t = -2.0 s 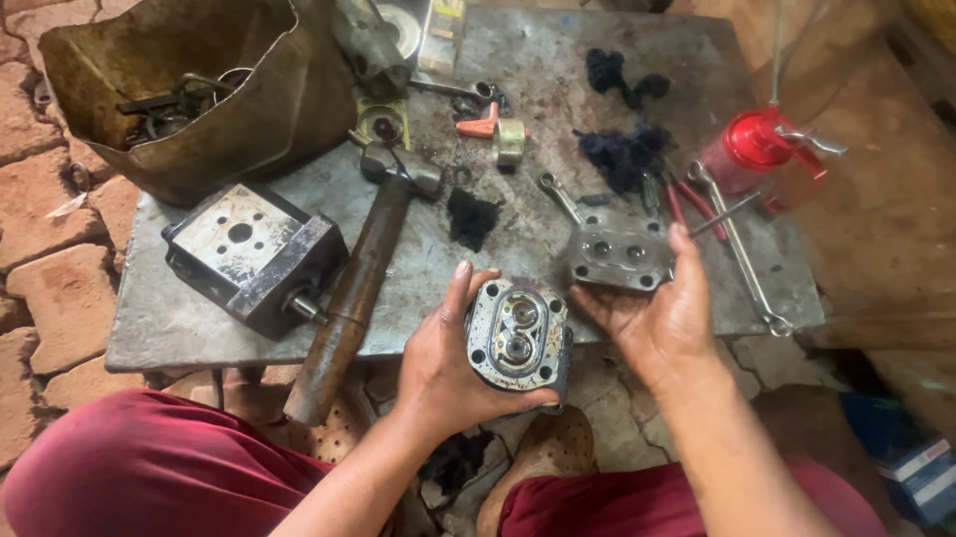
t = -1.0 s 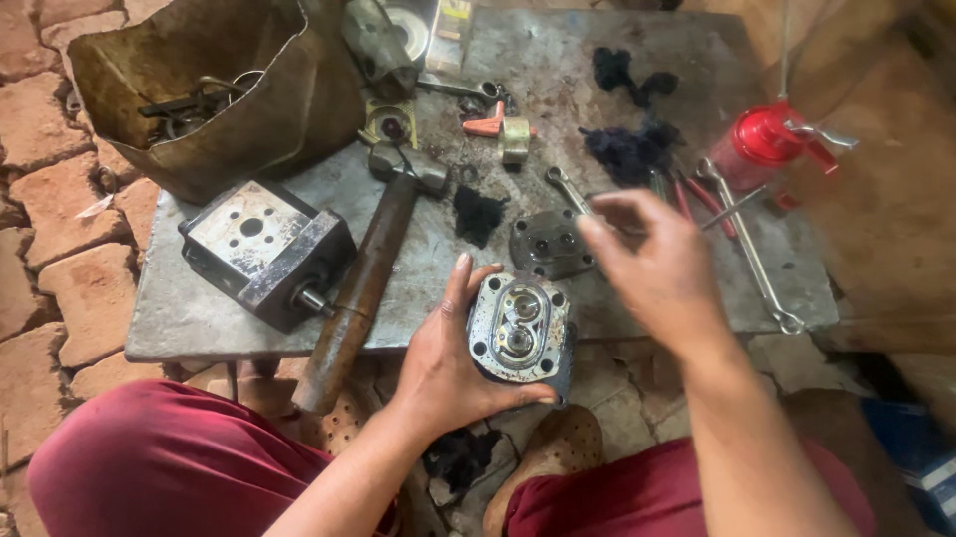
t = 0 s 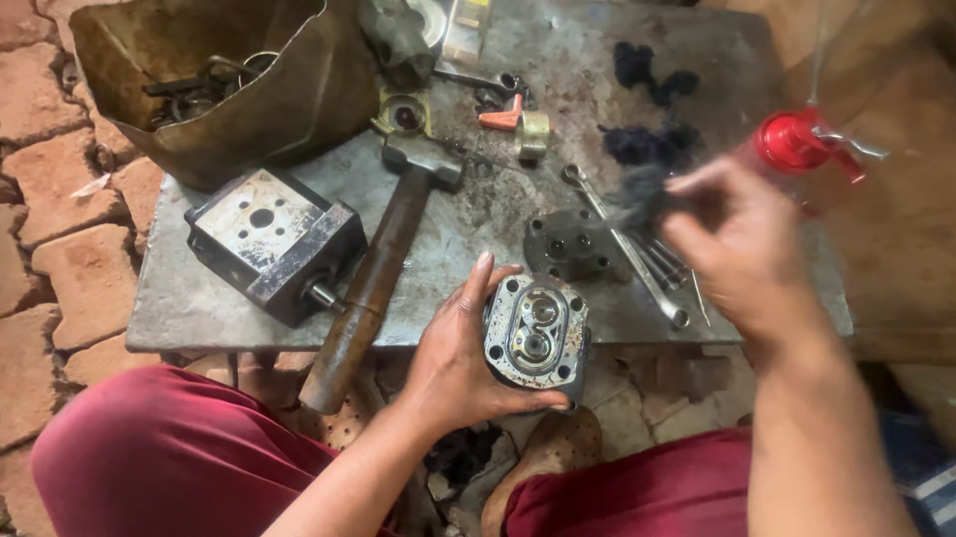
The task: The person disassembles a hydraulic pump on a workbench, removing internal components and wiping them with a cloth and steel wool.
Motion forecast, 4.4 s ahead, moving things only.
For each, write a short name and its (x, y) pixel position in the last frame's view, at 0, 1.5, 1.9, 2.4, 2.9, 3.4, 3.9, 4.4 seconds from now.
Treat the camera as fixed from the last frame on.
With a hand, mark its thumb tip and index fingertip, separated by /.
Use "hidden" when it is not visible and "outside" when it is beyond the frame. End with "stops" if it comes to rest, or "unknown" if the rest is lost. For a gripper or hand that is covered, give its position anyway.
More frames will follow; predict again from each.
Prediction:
silver gear pump body with shaft: (536, 331) (528, 335) (528, 331) (534, 326) (535, 316) (532, 333) (536, 327) (520, 317)
dark steel wool wad: (642, 198) (539, 272) (540, 332) (531, 369) (492, 350) (573, 317) (518, 383) (487, 352)
left hand: (559, 409)/(477, 254) (556, 399)/(453, 246) (554, 396)/(455, 248) (554, 396)/(461, 245) (545, 385)/(463, 245) (563, 403)/(462, 244) (555, 390)/(463, 243) (550, 393)/(458, 246)
right hand: (667, 220)/(670, 196) (558, 292)/(552, 270) (578, 342)/(567, 319) (566, 398)/(559, 370) (523, 393)/(512, 358) (583, 339)/(586, 309) (552, 421)/(537, 381) (513, 364)/(494, 340)

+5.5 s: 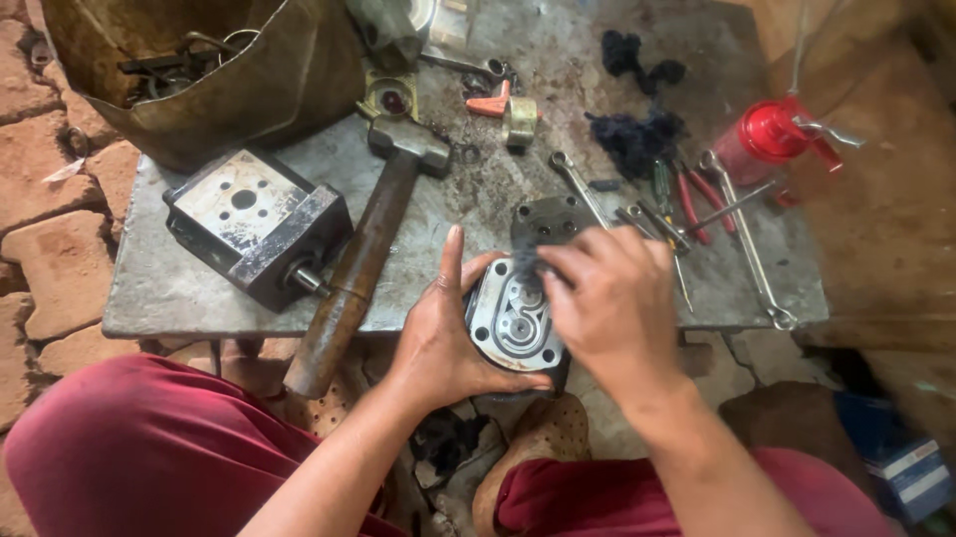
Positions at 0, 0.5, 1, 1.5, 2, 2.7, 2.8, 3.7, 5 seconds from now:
dark steel wool wad: (529, 268) (499, 315) (653, 212) (536, 218) (582, 259) (567, 233) (580, 236) (553, 232) (561, 250)
left hand: (543, 388)/(437, 226) (544, 381)/(451, 229) (544, 389)/(449, 230) (547, 393)/(454, 233) stops
right hand: (545, 275)/(541, 251) (519, 340)/(514, 315) (657, 228)/(672, 211) (548, 208)/(552, 203) (615, 265)/(598, 252) (583, 247)/(572, 226) (603, 247)/(587, 230) (579, 245)/(565, 226) (583, 268)/(576, 240)

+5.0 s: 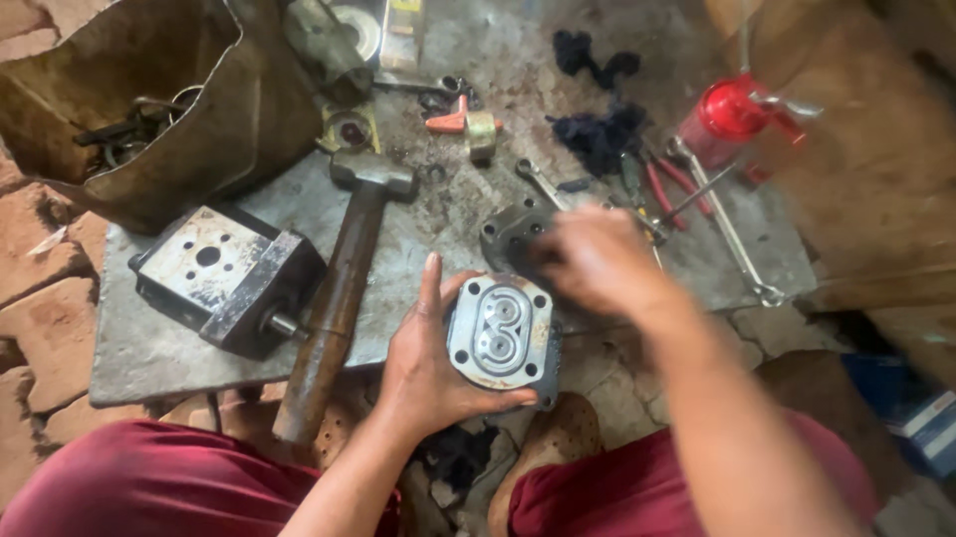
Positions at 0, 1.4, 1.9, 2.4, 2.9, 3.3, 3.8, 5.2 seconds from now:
silver gear pump body with shaft: (500, 331) (500, 332) (503, 330) (505, 327) (507, 324) (500, 324) (507, 313) (509, 455)
dark steel wool wad: (533, 257) (561, 220) (562, 214) (556, 271) (616, 228) (650, 199) (637, 220) (606, 308)
round gray pump mounting flange: (547, 376) (543, 372) (545, 373) (547, 377) (530, 389) (537, 379) (544, 366) (529, 433)
left hand: (530, 402)/(417, 255) (533, 403)/(424, 257) (531, 402)/(426, 259) (533, 398)/(430, 251) (534, 388)/(438, 240) (533, 384)/(443, 240) (542, 359)/(470, 247) (510, 415)/(477, 398)
right hand: (557, 272)/(547, 245) (568, 232)/(564, 218) (581, 232)/(574, 213) (577, 278)/(581, 255) (619, 250)/(630, 224) (665, 226)/(682, 198) (651, 250)/(661, 225) (622, 324)/(616, 303)

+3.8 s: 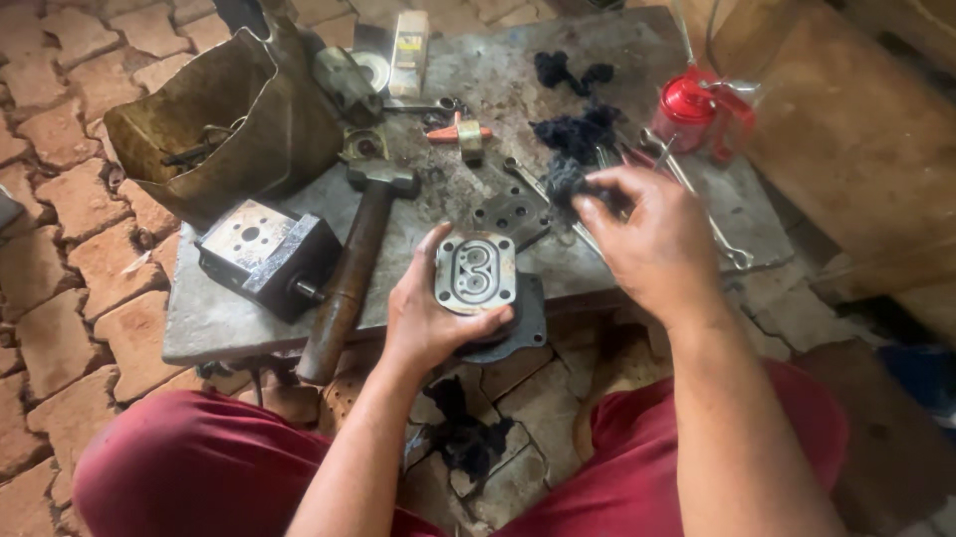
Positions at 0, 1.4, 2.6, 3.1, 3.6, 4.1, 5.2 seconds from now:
silver gear pump body with shaft: (476, 276) (515, 442) (495, 432) (493, 423) (489, 406) (495, 377) (470, 383)
dark steel wool wad: (566, 182) (566, 274) (551, 233) stops
round gray pump mounting flange: (511, 321) (533, 421) (504, 416) (477, 406) (434, 386) (453, 365) (437, 339)
left hand: (508, 314)/(443, 224) (513, 402)/(485, 391) (504, 422)/(482, 420) (436, 431)/(472, 397) (405, 415)/(478, 380) (426, 386)/(519, 378) (411, 359)/(474, 341)
right hand: (578, 203)/(586, 184) (585, 287)/(579, 270) (589, 271)/(595, 249) (547, 315)/(536, 291) (480, 465)/(478, 342) (468, 418)/(498, 333) (443, 435)/(464, 320)

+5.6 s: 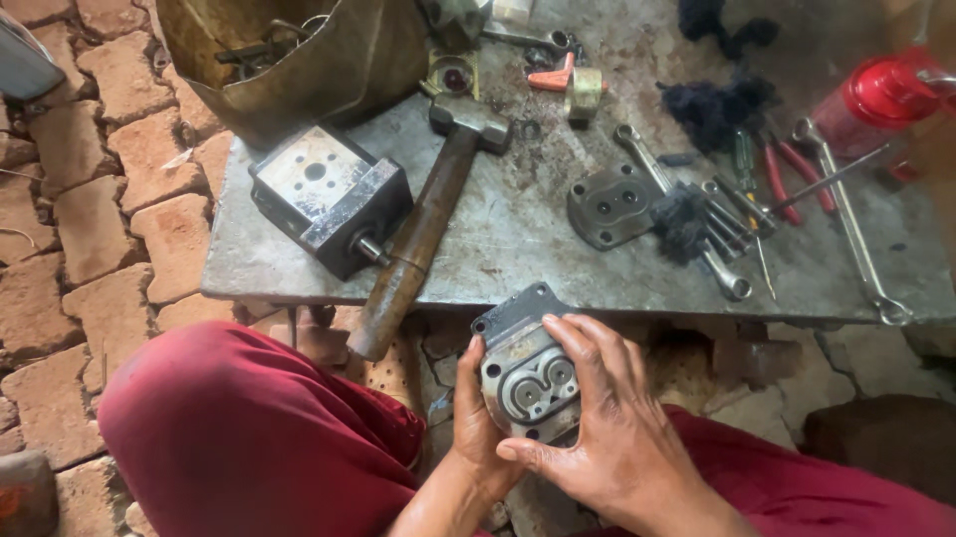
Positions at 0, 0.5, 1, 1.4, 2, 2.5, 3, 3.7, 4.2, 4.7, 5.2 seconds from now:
silver gear pump body with shaft: (535, 386) (549, 382) (606, 368) (584, 361) hidden hidden hidden (566, 339) (553, 377) (547, 388) (547, 388)
round gray pump mounting flange: (515, 318) (489, 322) (548, 384) (541, 377) (532, 356) (538, 348) (539, 340) (520, 377) (488, 409) (479, 410) (474, 408)
left hand: (470, 337)/(546, 329) (447, 369)/(531, 343) (501, 382)/(470, 325) (523, 350)/(503, 332) (529, 339)/(494, 313) (535, 345)/(496, 316) (530, 350)/(491, 317) (476, 336)/(483, 329) (445, 325)/(471, 335) (425, 327)/(475, 334) (426, 326)/(477, 330)
right hand: (507, 451)/(553, 317) (514, 434)/(578, 314) (639, 374)/(580, 332) (513, 427)/(602, 360) (589, 347)/(538, 324) (523, 359)/(534, 322) (562, 344)/(534, 327) (592, 351)/(537, 333) (562, 392)/(520, 357) (553, 405)/(534, 325) (552, 409)/(537, 323)

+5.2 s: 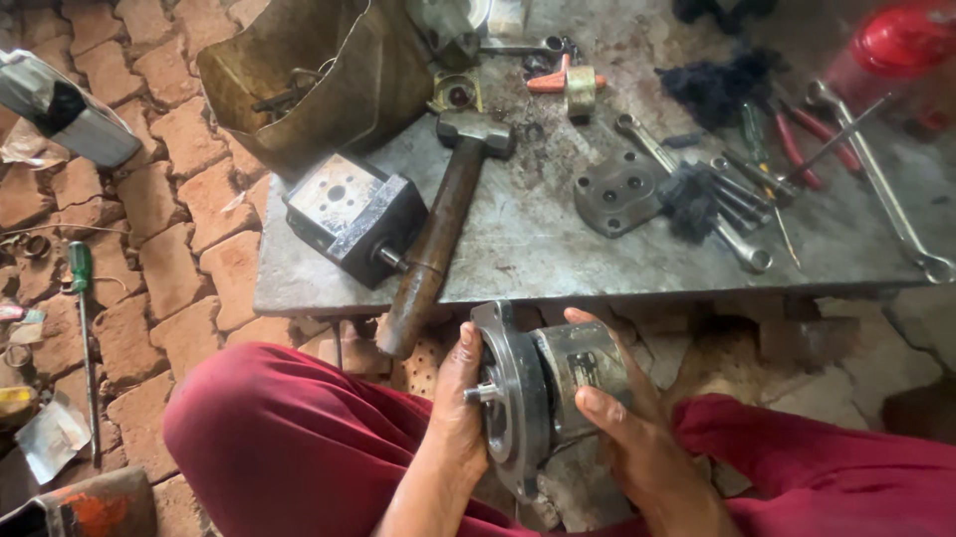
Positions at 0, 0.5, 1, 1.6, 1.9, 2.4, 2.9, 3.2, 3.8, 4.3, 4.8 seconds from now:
silver gear pump body with shaft: (583, 379) (616, 375) (598, 369) (707, 309) (703, 320) (699, 316) (667, 314) (611, 324) (745, 220) (793, 249) (773, 255)
round gray pump mounting flange: (511, 398) (534, 385) (493, 360) (511, 213) (558, 240) (543, 253) (498, 237) (498, 237) (498, 237) (553, 219) (548, 128)
left hand: (464, 327)/(514, 330) (489, 374)/(520, 326) (474, 347)/(490, 304) (508, 245)/(477, 186) (518, 252)/(551, 211) (549, 322)/(533, 248) (603, 375)/(571, 238) (612, 402)/(572, 227) (561, 348)/(571, 201) (543, 338)/(589, 212) (550, 202)/(546, 156)
right hand: (586, 397)/(571, 319) (623, 390)/(597, 323) (661, 357)/(604, 329) (804, 320)/(725, 275) (805, 331)/(721, 288) (805, 324)/(716, 284) (776, 315)/(674, 270) (707, 286)/(612, 259) (881, 168)/(770, 161) outside/(837, 190) (907, 218)/(821, 200)

